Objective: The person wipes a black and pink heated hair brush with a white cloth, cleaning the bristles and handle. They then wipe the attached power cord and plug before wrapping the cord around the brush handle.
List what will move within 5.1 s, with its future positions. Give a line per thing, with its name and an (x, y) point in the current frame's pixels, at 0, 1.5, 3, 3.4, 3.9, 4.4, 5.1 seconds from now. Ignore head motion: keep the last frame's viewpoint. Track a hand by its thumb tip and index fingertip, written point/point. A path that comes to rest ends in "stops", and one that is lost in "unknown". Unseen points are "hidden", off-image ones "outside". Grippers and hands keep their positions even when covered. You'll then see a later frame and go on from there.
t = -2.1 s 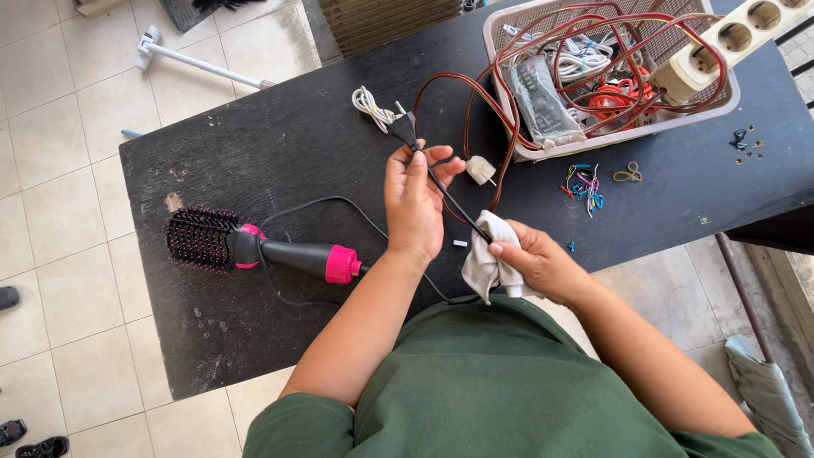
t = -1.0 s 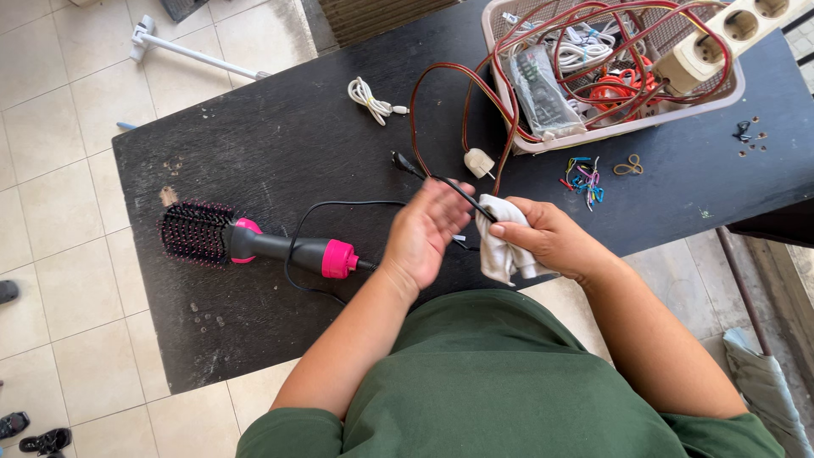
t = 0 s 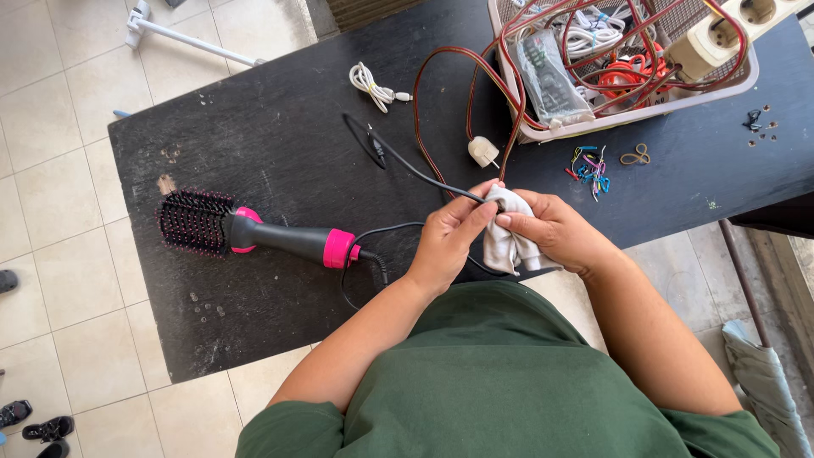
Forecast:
black and pink heated hair brush with cord: (257, 233) (257, 233) (328, 241) (337, 239) (333, 237) (342, 249) (323, 265)
white cloth: (510, 234) (508, 247) (504, 257) (487, 247) (477, 253) (492, 204) (431, 241)
left hand: (485, 205)/(500, 194) (450, 172)/(462, 178) (497, 191)/(494, 209) (453, 156)/(464, 169) (413, 154)/(421, 160) (398, 261)/(394, 221) (373, 270)/(369, 226)
right hand: (502, 219)/(488, 212) (503, 233)/(492, 231) (497, 240)/(486, 235) (482, 240)/(474, 233) (481, 249)/(478, 241) (506, 208)/(504, 194) (455, 262)/(443, 237)

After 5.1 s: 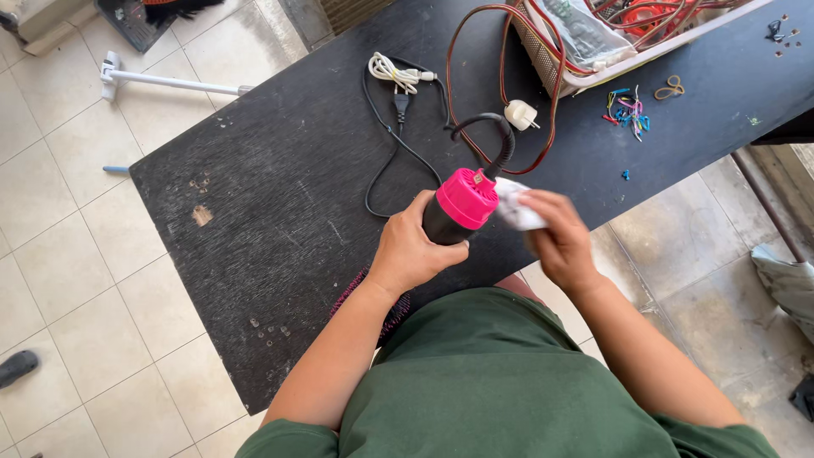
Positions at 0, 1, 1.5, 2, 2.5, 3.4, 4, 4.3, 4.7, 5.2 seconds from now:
black and pink heated hair brush with cord: (417, 248) (409, 252) (415, 250) (428, 255) (410, 252) (396, 233) (370, 272) (359, 270) (353, 270) (351, 275)
white cloth: (516, 205) (494, 207) (536, 168) (537, 207) stops
coiled white cable: (397, 74) (397, 74) (397, 74) (397, 74) (397, 74) (397, 74) (397, 74) (402, 100) (371, 85) (309, 105)
left hand: (465, 244)/(446, 205) (447, 253)/(439, 212) (453, 244)/(448, 196) (465, 255)/(455, 212) (463, 261)/(445, 219) (425, 245)/(408, 189) (392, 274)/(385, 227) (384, 267)/(364, 232) (380, 260)/(354, 231) (376, 266)/(352, 240)
right hand: (535, 225)/(524, 200) (514, 221)/(497, 209) (562, 183)/(554, 159) (477, 204)/(481, 127) (487, 213)/(455, 157) (512, 191)/(464, 160) (456, 140)/(447, 134) (408, 112)/(413, 86) (374, 105)/(380, 64) (304, 123)/(308, 85)

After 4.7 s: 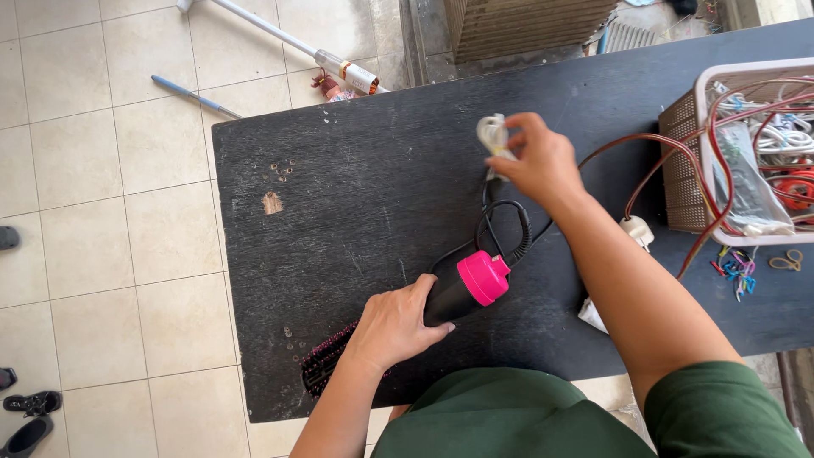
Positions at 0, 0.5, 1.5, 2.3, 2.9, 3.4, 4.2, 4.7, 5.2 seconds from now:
black and pink heated hair brush with cord: (410, 318) (402, 317) (457, 275) (456, 371) (428, 283) (426, 340) (394, 298) (442, 360) (405, 284)
coiled white cable: (496, 142) (420, 132) (428, 162) stops
left hand: (450, 328)/(431, 286) (442, 330)/(424, 292) (485, 276)/(466, 223) (473, 399)/(513, 355) (458, 280)/(436, 258) (448, 361)/(491, 333) (436, 299)/(427, 256) (458, 383)/(485, 338) (443, 282)/(421, 251)
right hand: (490, 163)/(511, 124) (410, 152)/(425, 113) (512, 356)/(500, 324) (592, 314)/(585, 292) (523, 365)/(519, 340) (600, 339)/(598, 313) (571, 374)/(551, 349) (551, 251)/(537, 234) (500, 353)/(491, 316)

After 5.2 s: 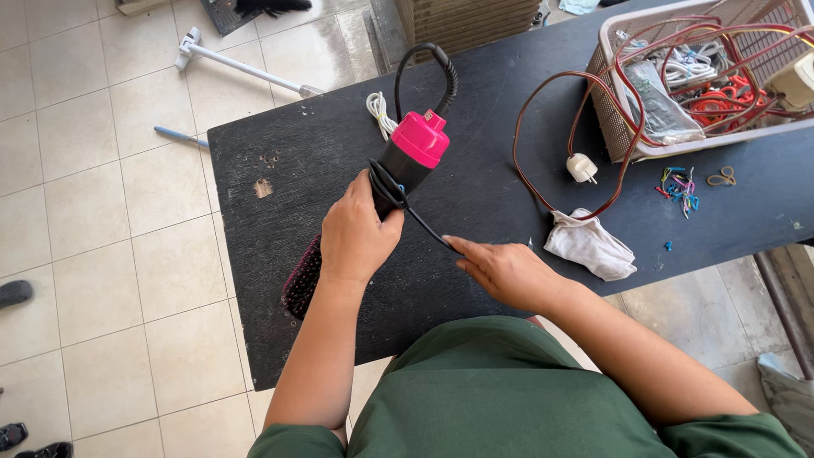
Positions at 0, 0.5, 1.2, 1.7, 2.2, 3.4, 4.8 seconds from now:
black and pink heated hair brush with cord: (366, 210) (390, 234) (424, 222) (395, 235) (417, 261) (431, 267) (435, 266)
left hand: (399, 205)/(378, 180) (429, 247)/(440, 238) (439, 235)/(458, 217) (420, 237)/(421, 214) (449, 267)/(427, 240) (438, 231)/(445, 222) (441, 226)/(447, 216)
right hand: (458, 269)/(448, 238) (532, 228)/(496, 214) (490, 225)/(483, 215) (477, 276)/(471, 263) (492, 235)/(497, 214) (463, 216)/(458, 201) (479, 226)/(464, 209)

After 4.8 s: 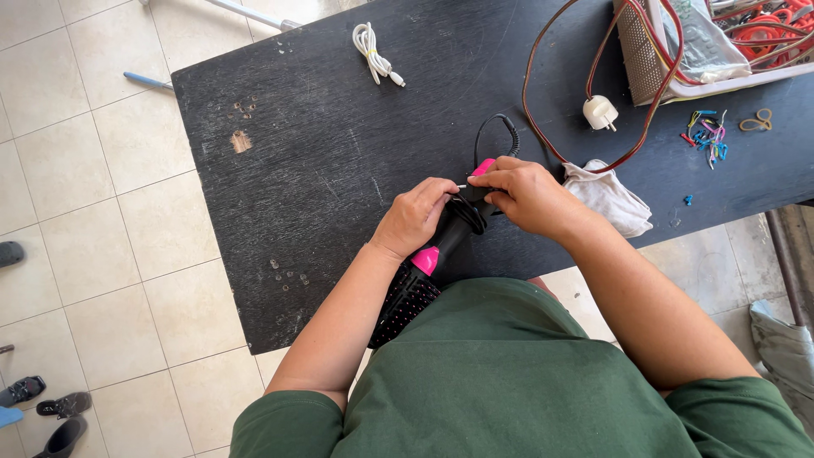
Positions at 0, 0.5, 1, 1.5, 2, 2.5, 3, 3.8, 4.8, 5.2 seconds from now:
black and pink heated hair brush with cord: (440, 244) (440, 244) (440, 244) (442, 243) (443, 240) (446, 233) (441, 230) (436, 216) (422, 219) (416, 189)
left hand: (445, 199)/(451, 188) (447, 202)/(450, 199) (450, 210)/(453, 207) (457, 208)/(452, 210) (461, 204)/(451, 202) (470, 196)/(465, 196) (471, 197)/(470, 198) (454, 188)/(451, 193) (429, 235)/(435, 203) (417, 204)/(437, 160)
right hand: (488, 199)/(470, 179) (479, 208)/(472, 188) (463, 220)/(458, 201) (459, 219)/(472, 195) (472, 218)/(476, 195) (478, 208)/(494, 200) (478, 204)/(487, 196) (501, 188)/(511, 187) (532, 162)/(527, 152) (532, 178)/(549, 158)

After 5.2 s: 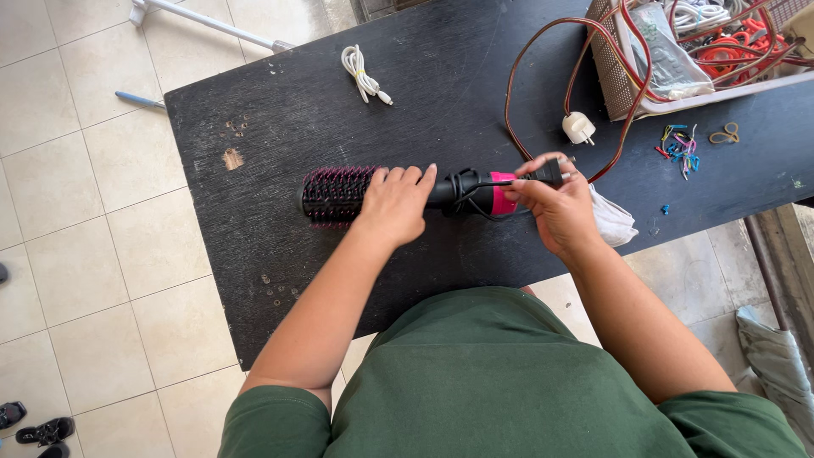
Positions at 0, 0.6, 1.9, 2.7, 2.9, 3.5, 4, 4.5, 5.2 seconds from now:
black and pink heated hair brush with cord: (410, 195) (410, 191) (402, 226) (398, 221) (399, 219) (396, 215) (398, 216) (397, 214) (399, 208)
left hand: (410, 210)/(430, 167) (476, 208)/(467, 169) (452, 205)/(443, 199) (444, 196)/(433, 198) (443, 196)/(434, 195) (444, 190)/(434, 190) (448, 188)/(438, 191) (442, 214)/(448, 180) (444, 211)/(449, 176)
right hand: (520, 182)/(536, 164) (526, 181)/(529, 175) (486, 238)/(483, 229) (466, 225)/(462, 205) (461, 222)/(459, 209) (462, 212)/(461, 196) (462, 213)/(464, 198) (465, 201)/(464, 195) (463, 228)/(477, 183)

